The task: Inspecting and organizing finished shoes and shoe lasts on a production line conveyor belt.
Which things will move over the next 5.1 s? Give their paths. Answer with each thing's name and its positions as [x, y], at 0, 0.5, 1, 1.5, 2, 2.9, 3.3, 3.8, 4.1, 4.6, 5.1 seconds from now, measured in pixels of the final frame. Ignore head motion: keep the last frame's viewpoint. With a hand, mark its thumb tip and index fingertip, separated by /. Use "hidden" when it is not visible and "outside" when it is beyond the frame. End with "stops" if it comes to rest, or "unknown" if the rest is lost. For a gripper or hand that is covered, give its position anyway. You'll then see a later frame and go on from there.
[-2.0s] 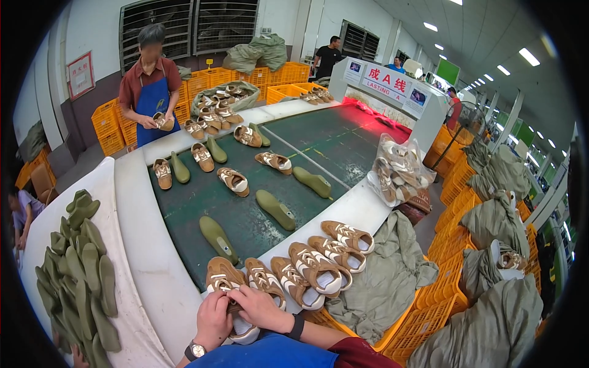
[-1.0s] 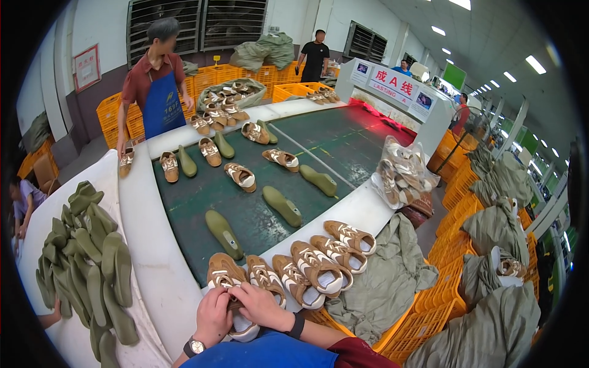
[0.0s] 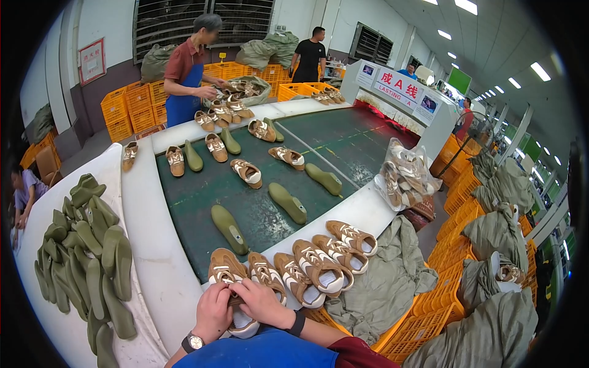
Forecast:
brown and white sneaker: [231, 283] [232, 284] [230, 283] [219, 281] [203, 275] [210, 275] [212, 218] [206, 200] [211, 198] stops
green shoe last: [111, 248] [111, 248] [111, 248] [111, 248] [111, 248] [111, 248] [111, 248] [111, 248] [112, 247] [128, 274] [163, 301]
green shoe last: [122, 269] [122, 269] [122, 269] [122, 269] [122, 269] [122, 269] [122, 269] [122, 269] [122, 269] [151, 283] [182, 281]
right hand: [242, 303]/[232, 286] [242, 305]/[232, 286] [239, 303]/[231, 285] [225, 329]/[229, 316] [233, 316]/[244, 302] [250, 257]/[237, 259] [216, 229]/[214, 221] [212, 221]/[209, 209] [204, 237]/[201, 231] [205, 278]/[200, 273] [207, 308]/[185, 281]

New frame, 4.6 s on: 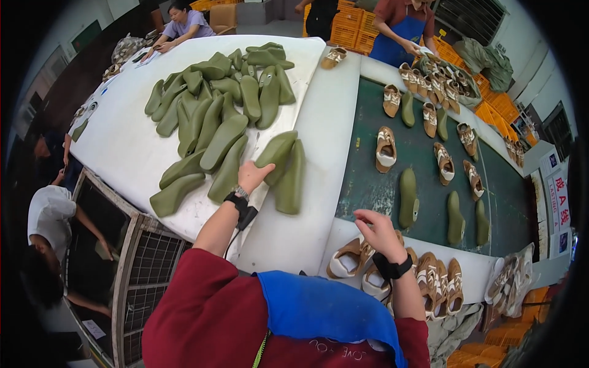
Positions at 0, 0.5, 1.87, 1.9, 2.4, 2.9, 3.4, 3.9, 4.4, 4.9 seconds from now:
brown and white sneaker: [378, 276] [378, 276] [378, 276] [378, 276] [378, 276] [378, 276] [378, 276] [384, 256] [390, 241] [370, 251]
green shoe last: [275, 154] [289, 201] [304, 208] stops
green shoe last: [291, 178] [326, 202] [330, 210] [329, 210] [334, 208] [356, 199] [371, 189] [421, 221] stops
green shoe last: [224, 142] [224, 142] [246, 149] [245, 150] [250, 180] [254, 181] [252, 184] [263, 190] stops
left hand: [271, 167]/[256, 169] [264, 216]/[283, 237] [243, 176]/[229, 153] [243, 178]/[229, 154] [243, 210]/[240, 185] [253, 204]/[240, 183] [249, 206]/[236, 184] [334, 251]/[348, 235] [379, 266]/[395, 237] [379, 255]/[386, 234]
right hand: [359, 222]/[357, 213] [319, 237]/[325, 202] [316, 230]/[336, 204] [317, 230]/[337, 205] [315, 228]/[335, 202] [358, 194]/[370, 184] [354, 205]/[361, 182] [369, 294]/[375, 281] [366, 290]/[371, 283] [395, 265]/[403, 255]

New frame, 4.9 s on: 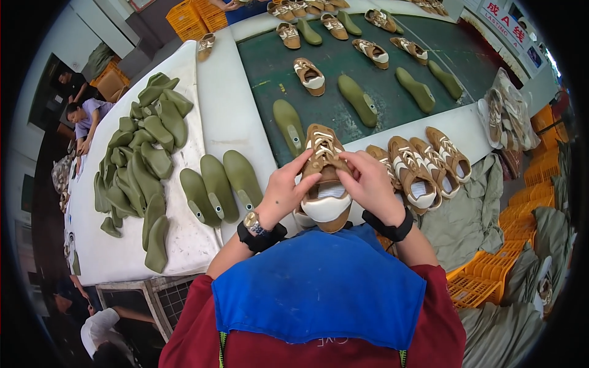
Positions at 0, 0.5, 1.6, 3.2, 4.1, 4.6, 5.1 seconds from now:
brown and white sneaker: [325, 177] [315, 160] [275, 186] [296, 122] [281, 87] stops
brown and white sneaker: [205, 46] [205, 46] [205, 46] [205, 46] [200, 124] [200, 128] [251, 82]
brown and white sneaker: hidden hidden hidden [212, 53] [212, 53] [222, 124] [278, 103]
left hand: [318, 176]/[311, 153] [310, 175]/[318, 144] [240, 159]/[240, 153] [272, 192]/[258, 176] [208, 132]/[192, 116] [224, 128]/[211, 116] [257, 112]/[255, 98]
right hand: [340, 175]/[341, 160] [327, 172]/[328, 153] [305, 230]/[312, 211] [303, 141]/[308, 128] [317, 151]/[316, 145] [336, 204]/[335, 189] [349, 174]/[350, 160]

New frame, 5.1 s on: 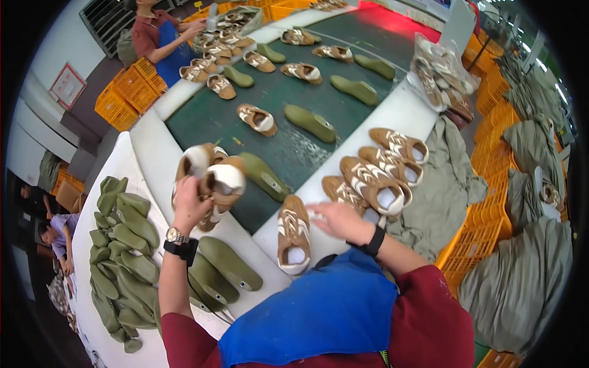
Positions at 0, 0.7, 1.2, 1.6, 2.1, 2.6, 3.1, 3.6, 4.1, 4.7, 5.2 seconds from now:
brown and white sneaker: [190, 171] [349, 244] [303, 290] stops
brown and white sneaker: [222, 189] [347, 204] [334, 199] [324, 186] [296, 210] [287, 219] [260, 206] [268, 218] [256, 214] [259, 218] [278, 205]
left hand: [208, 199]/[200, 187] [296, 232]/[299, 205] [296, 262]/[286, 256] [289, 244]/[282, 240] [231, 206]/[220, 182] [215, 209]/[228, 202] [267, 233]/[245, 209] [279, 246]/[267, 218] [254, 233]/[236, 217] [272, 241]/[255, 222] [222, 215]/[194, 197]
right hand: [314, 221]/[309, 208] [386, 208]/[386, 199] [354, 227]/[348, 215] [347, 219]/[348, 209] [350, 202]/[337, 207] [338, 202]/[324, 209] [294, 233]/[288, 216] [291, 239]/[278, 204] [282, 241]/[272, 211] [288, 224]/[272, 198] [298, 215]/[280, 214]

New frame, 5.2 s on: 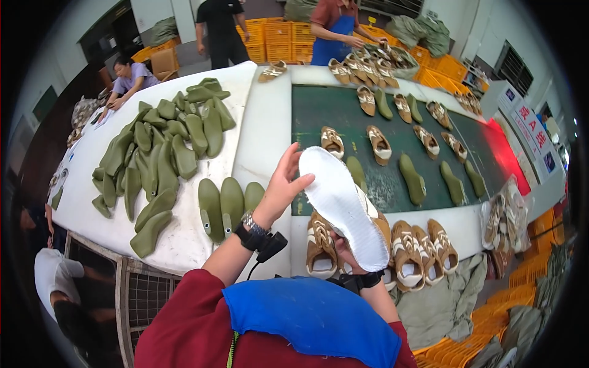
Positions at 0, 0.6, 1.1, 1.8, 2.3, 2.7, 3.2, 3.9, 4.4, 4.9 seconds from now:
brown and white sneaker: [345, 208] [328, 226] [347, 212] [350, 223] [348, 221] [329, 213] [260, 214] [200, 223] [212, 212] [223, 213]
green shoe last: [254, 198] [254, 198] [254, 198] [254, 198] [254, 198] [254, 198] [254, 198] [254, 198] [257, 212] [293, 179]
left hand: [311, 177]/[297, 149] [300, 168]/[307, 170] [309, 176]/[313, 169] [313, 184]/[321, 193] [334, 230]/[342, 221] [327, 224]/[321, 199] [267, 215]/[269, 200] [215, 238]/[200, 215] [222, 225]/[213, 204] [228, 231]/[220, 212]
right hand: [352, 227]/[340, 215] [336, 235]/[335, 217] [355, 231]/[368, 213] [361, 230]/[367, 209] [362, 225]/[363, 207] [343, 217]/[348, 198] [287, 241]/[295, 211] [240, 241]/[242, 224] [258, 244]/[268, 218] [299, 174]/[305, 171]

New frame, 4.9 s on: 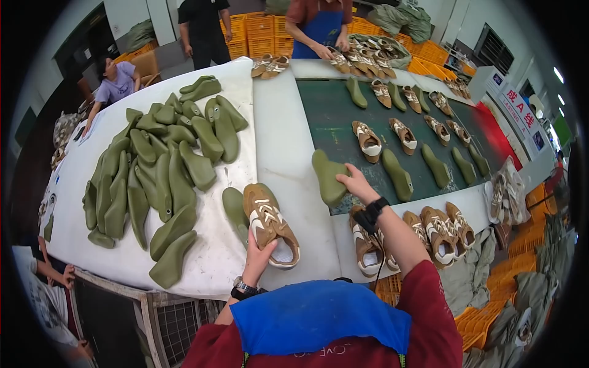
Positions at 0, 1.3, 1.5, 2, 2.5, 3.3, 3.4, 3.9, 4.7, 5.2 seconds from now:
brown and white sneaker: [271, 224] [309, 228] [352, 238] [353, 157] [321, 126] [317, 132] stops
green shoe last: [329, 178] [347, 179] stops
green shoe last: [271, 216] [271, 216] [271, 216] [271, 216] [271, 216] [263, 225] [263, 224] [278, 206] [303, 201] [303, 199]
green shoe last: [236, 212] [236, 212] [236, 212] [236, 212] [236, 212] [240, 223] [240, 217] [270, 223] [284, 210] [283, 208]
green shoe last: [172, 259] [172, 259] [172, 259] [172, 259] [172, 259] [172, 259] [172, 259] [170, 262] [266, 226] [266, 225]
green shoe last: [172, 231] [172, 231] [172, 231] [172, 231] [172, 231] [172, 231] [172, 231] [172, 231] [172, 231] [187, 236]
left hand: [274, 242]/[257, 222] [288, 236]/[273, 217] [246, 230]/[233, 218] [241, 272]/[226, 262] [244, 280]/[229, 267] [239, 234]/[219, 228] [250, 221]/[230, 216] [183, 264]/[172, 242] [263, 219]/[247, 212] [196, 250]/[179, 233]
right hand: [337, 173]/[339, 168] [319, 268]/[318, 256] [357, 260]/[357, 249] [360, 166]/[360, 159] [327, 146]/[326, 139] [269, 228]/[264, 208] [263, 230]/[262, 208] [289, 235]/[294, 217] [294, 232]/[305, 221] [296, 230]/[305, 218]

